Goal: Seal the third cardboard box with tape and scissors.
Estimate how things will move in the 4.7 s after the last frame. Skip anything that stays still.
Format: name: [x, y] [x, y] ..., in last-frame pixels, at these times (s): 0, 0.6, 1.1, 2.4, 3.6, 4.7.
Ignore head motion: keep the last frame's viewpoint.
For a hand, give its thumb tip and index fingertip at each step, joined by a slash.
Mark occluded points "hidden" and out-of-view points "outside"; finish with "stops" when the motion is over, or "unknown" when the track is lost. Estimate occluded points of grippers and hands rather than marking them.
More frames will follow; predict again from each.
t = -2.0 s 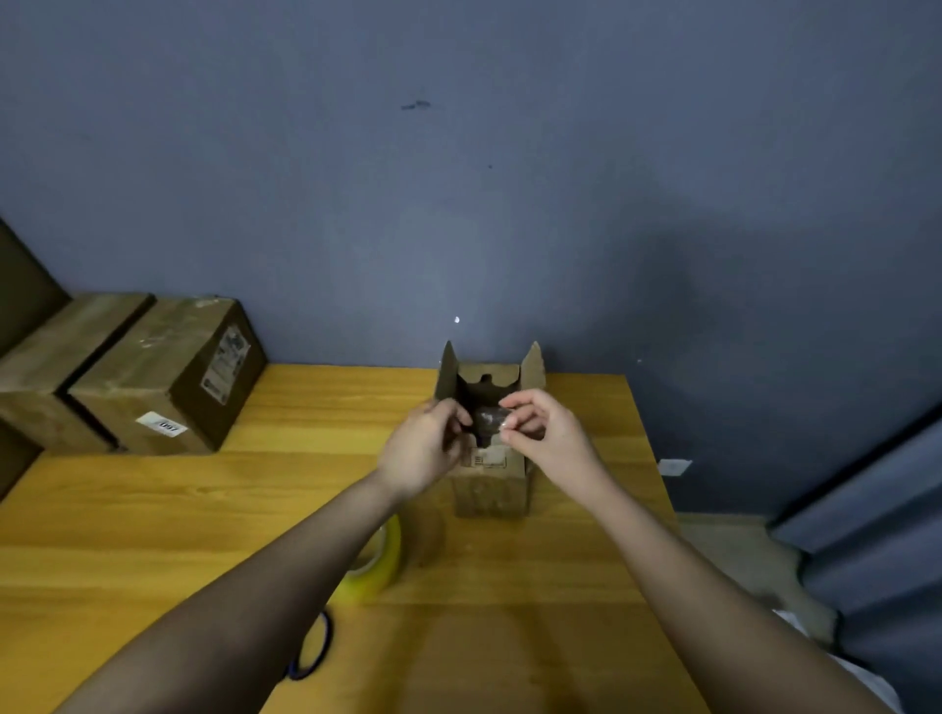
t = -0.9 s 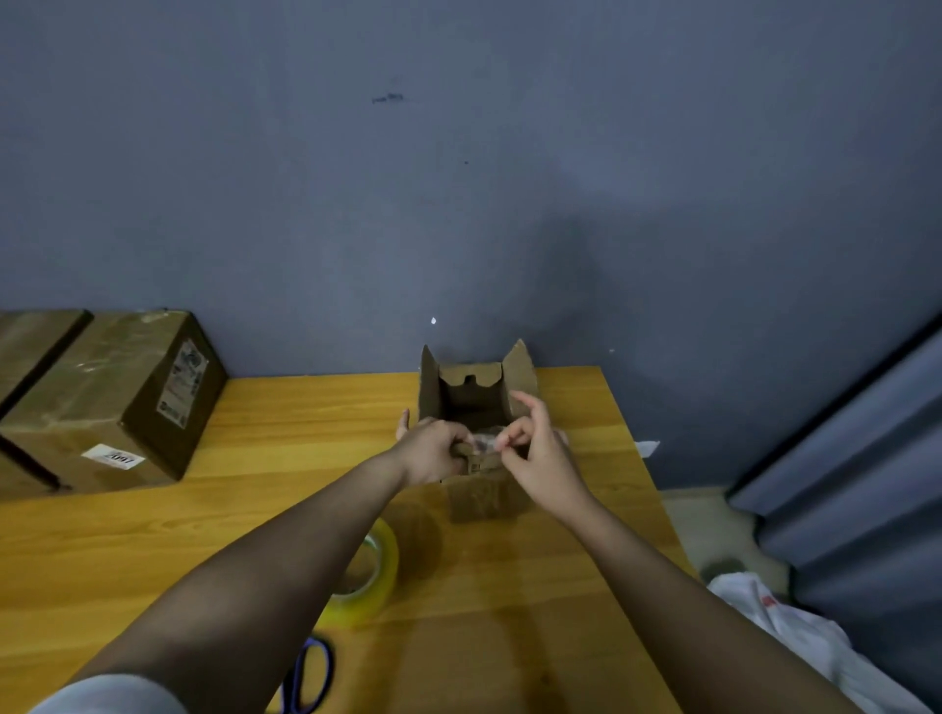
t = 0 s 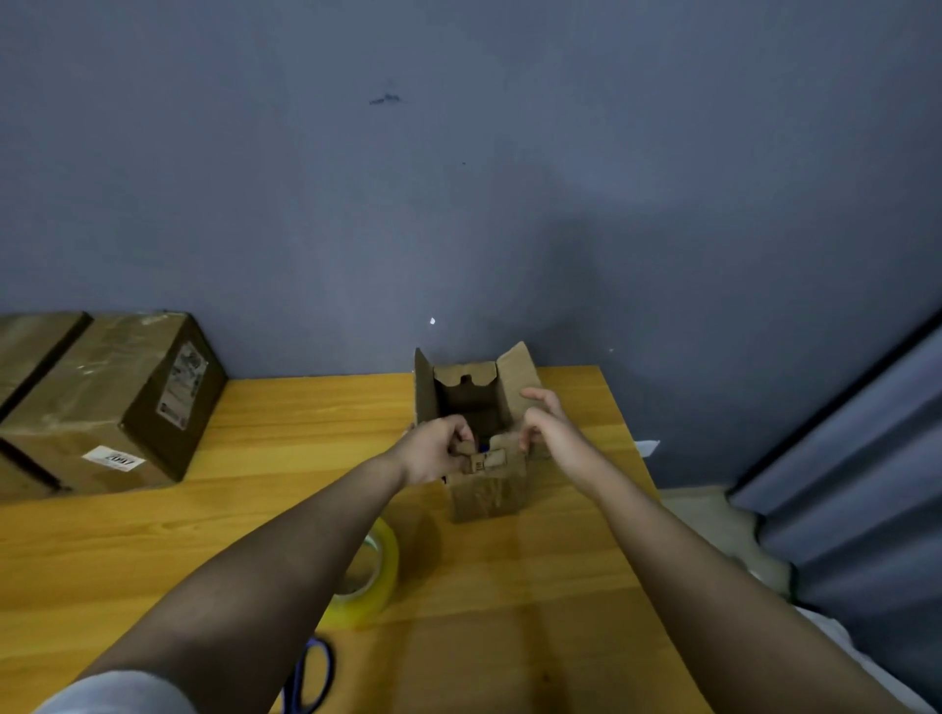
left hand: [466, 462]/[473, 447] [490, 454]/[494, 447] [484, 455]/[483, 458] [482, 451]/[489, 454] [479, 453]/[487, 451] [486, 461]/[480, 438]
right hand: [522, 423]/[517, 391] [522, 420]/[515, 396] [505, 445]/[512, 405] [489, 464]/[489, 422] [485, 465]/[485, 418] [489, 448]/[507, 438]

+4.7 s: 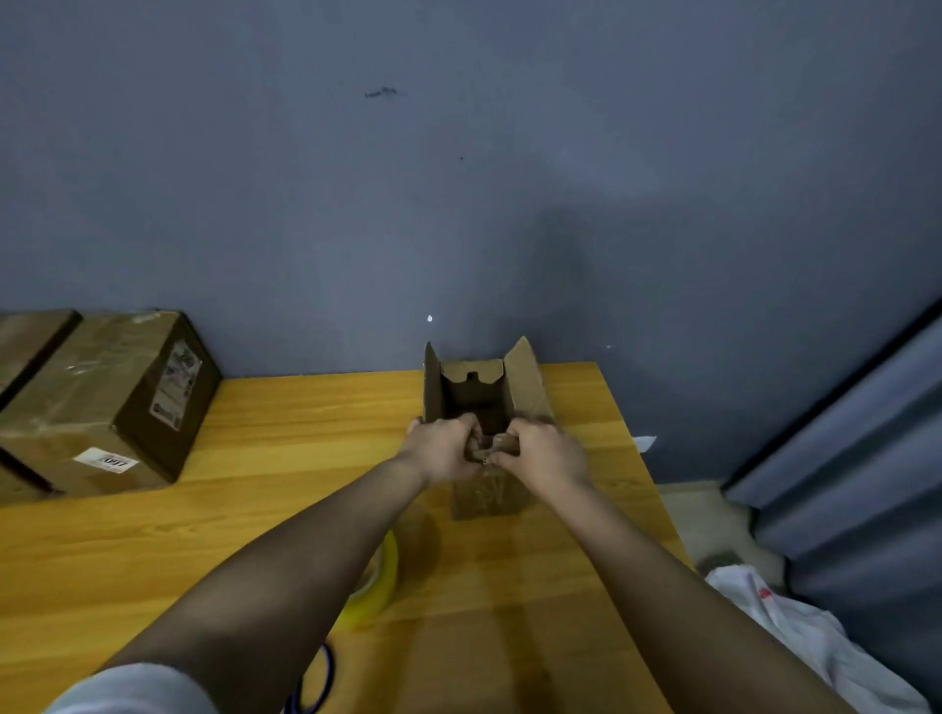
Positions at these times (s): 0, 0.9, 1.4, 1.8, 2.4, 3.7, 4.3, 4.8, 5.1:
left hand: [486, 459]/[479, 436] [486, 457]/[478, 431] [478, 422]/[476, 440] [475, 423]/[469, 416] [470, 424]/[471, 419] [482, 438]/[485, 443] stops
right hand: [489, 447]/[506, 437] [491, 451]/[506, 431] [497, 429]/[496, 433] [497, 420]/[504, 414] [491, 448]/[487, 430] [489, 441]/[484, 438] [501, 442]/[505, 447] [492, 438]/[482, 428] [503, 436]/[496, 445]

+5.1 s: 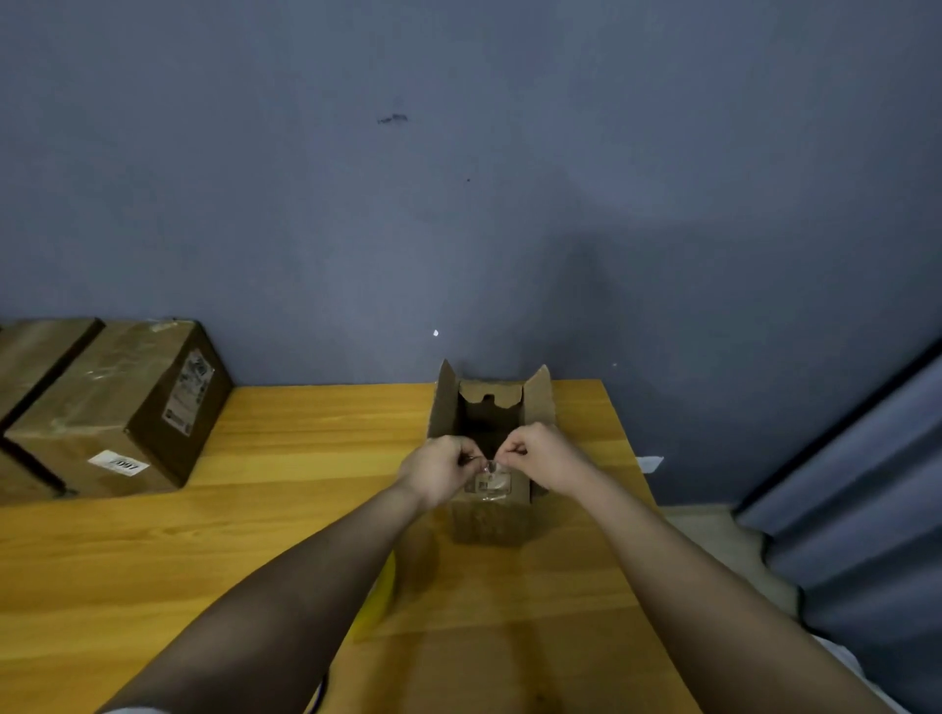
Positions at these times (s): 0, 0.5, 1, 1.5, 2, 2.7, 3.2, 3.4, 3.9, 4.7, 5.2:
left hand: [483, 456]/[485, 464] [480, 455]/[482, 467] [481, 478]/[470, 474] [486, 476]/[479, 454] [486, 482]/[481, 456] [470, 505]/[479, 448] [482, 533]/[483, 470] [482, 529]/[484, 463] [484, 511]/[476, 450] [466, 473]/[448, 453] [473, 477]/[455, 450]
right hand: [501, 452]/[494, 460] [498, 451]/[489, 455] [487, 472]/[490, 468] [497, 489]/[495, 460] [501, 484]/[492, 440] [509, 495]/[501, 445] [504, 516]/[498, 464] [498, 510]/[494, 458] [501, 486]/[501, 443] [522, 452]/[544, 429] [509, 469]/[517, 451]

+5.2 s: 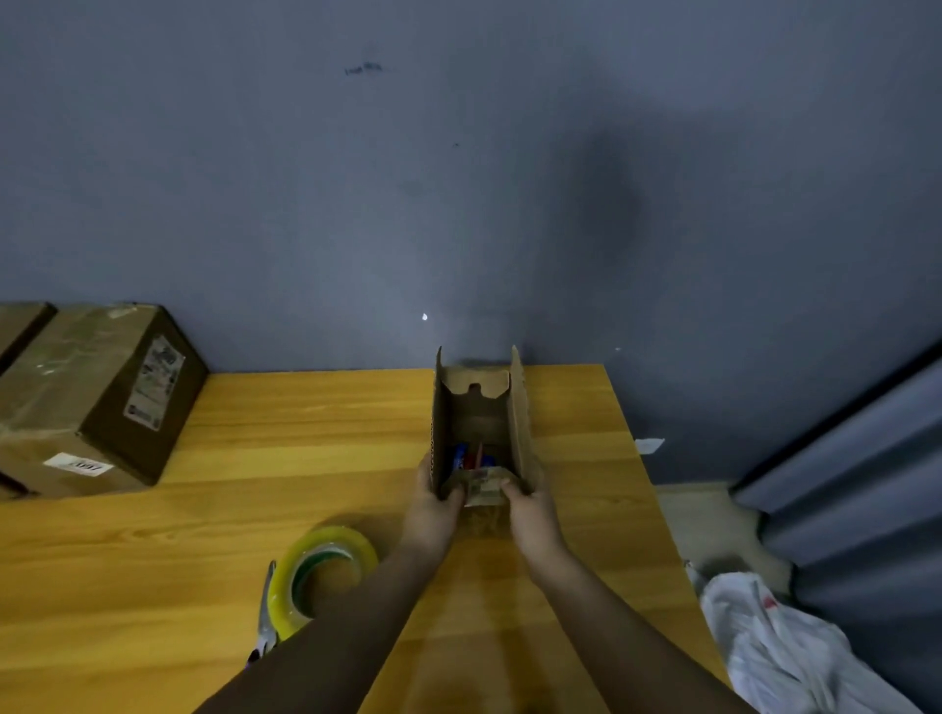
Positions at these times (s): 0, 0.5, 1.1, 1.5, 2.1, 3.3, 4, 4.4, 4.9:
small narrow cardboard box: [480, 445] [475, 453] [484, 462] [477, 455] [477, 461] [469, 482] [460, 490] stops
left hand: [462, 483]/[443, 451] [454, 496]/[449, 427] [469, 467]/[472, 438] [472, 428]/[455, 383] [472, 439]/[461, 393] [440, 433]/[453, 406] [323, 491]/[328, 484] [284, 660]/[312, 581] [334, 609]/[331, 577]
right hand: [502, 474]/[511, 451] [487, 499]/[501, 432] [503, 467]/[501, 439] [490, 420]/[491, 381] [480, 429]/[485, 391] [498, 434]/[480, 414] [370, 486]/[356, 475] [328, 579]/[325, 563] [350, 552]/[346, 517]

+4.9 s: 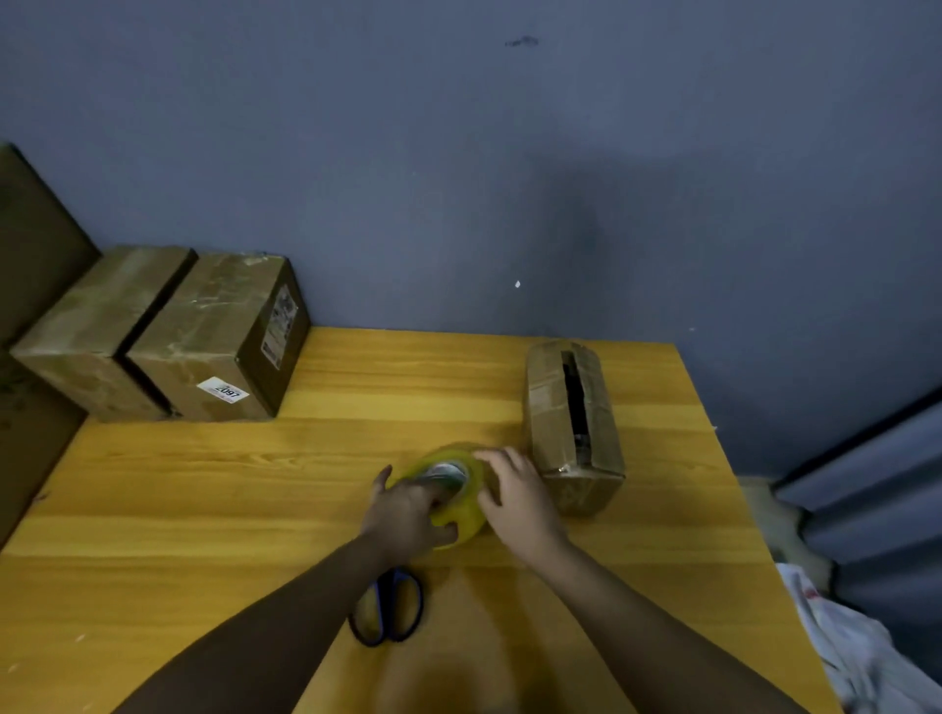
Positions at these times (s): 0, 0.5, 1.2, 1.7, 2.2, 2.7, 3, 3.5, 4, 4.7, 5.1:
yellow roll of packing tape: [443, 495] [452, 425] [440, 387] [441, 381] [439, 387] [466, 384] [468, 377] [485, 394] [493, 410] [486, 430] [513, 414]
left hand: [458, 525]/[448, 501] [452, 399]/[459, 408] [432, 370]/[444, 361] [449, 373]/[455, 378] [470, 373]/[475, 369] [410, 374]/[410, 376] [499, 366]/[480, 367] [515, 376]/[495, 377] [526, 375]/[503, 380] [511, 395]/[497, 403] [556, 392]/[512, 394]
right hand: [478, 476]/[470, 447] [462, 447]/[491, 369] [499, 402]/[518, 393] [487, 402]/[493, 391] [509, 361]/[507, 367] [475, 332]/[491, 339] [487, 318]/[501, 319] [510, 334]/[525, 343] [524, 343]/[538, 351] [518, 328]/[541, 305] [570, 288]/[596, 280]

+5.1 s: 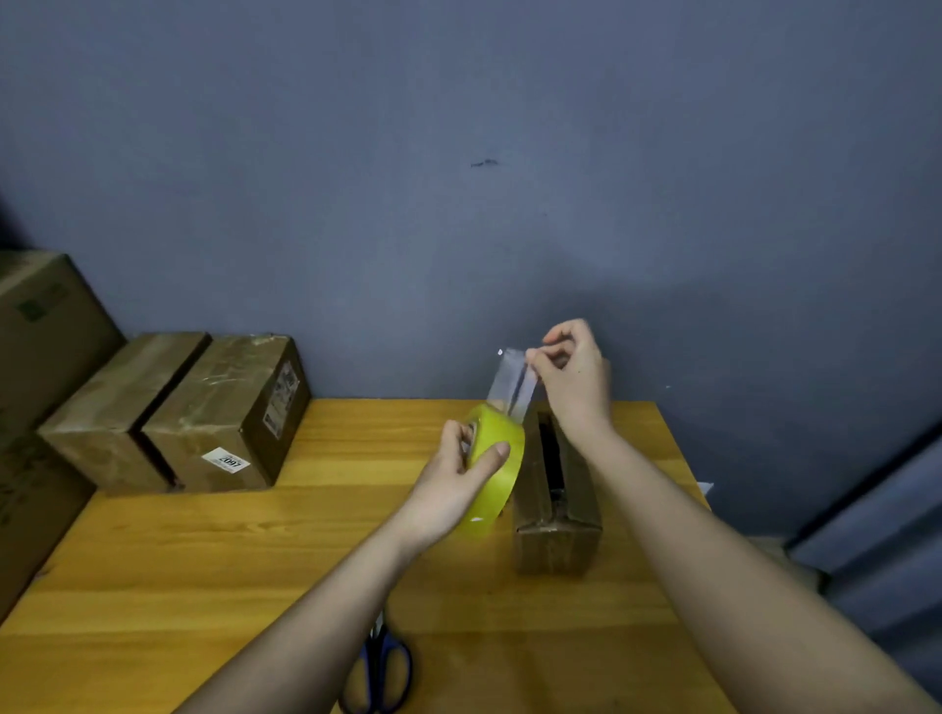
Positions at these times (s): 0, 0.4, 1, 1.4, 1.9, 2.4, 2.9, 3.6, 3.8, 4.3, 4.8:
yellow roll of packing tape: [489, 468] [452, 479] [534, 520] [542, 482] [549, 484] [537, 479] [557, 484] [560, 484] [559, 483] [568, 462] [571, 457]
left hand: [516, 443]/[482, 447] [482, 409]/[460, 438] [543, 478]/[564, 496] [562, 445]/[556, 448] [557, 433]/[562, 442] [542, 420]/[559, 442] [566, 431]/[577, 450] [573, 437]/[588, 461] [570, 433]/[586, 456] [570, 431]/[579, 450] [574, 425]/[569, 426]
right hand: [530, 353]/[548, 346] [505, 330]/[526, 323] [591, 350]/[595, 334] [570, 361]/[571, 349] [557, 395]/[556, 382] [554, 429]/[552, 388] [548, 417]/[551, 385] [543, 401]/[542, 394] [541, 405]/[541, 398] [540, 418]/[538, 420] [542, 422]/[543, 429]

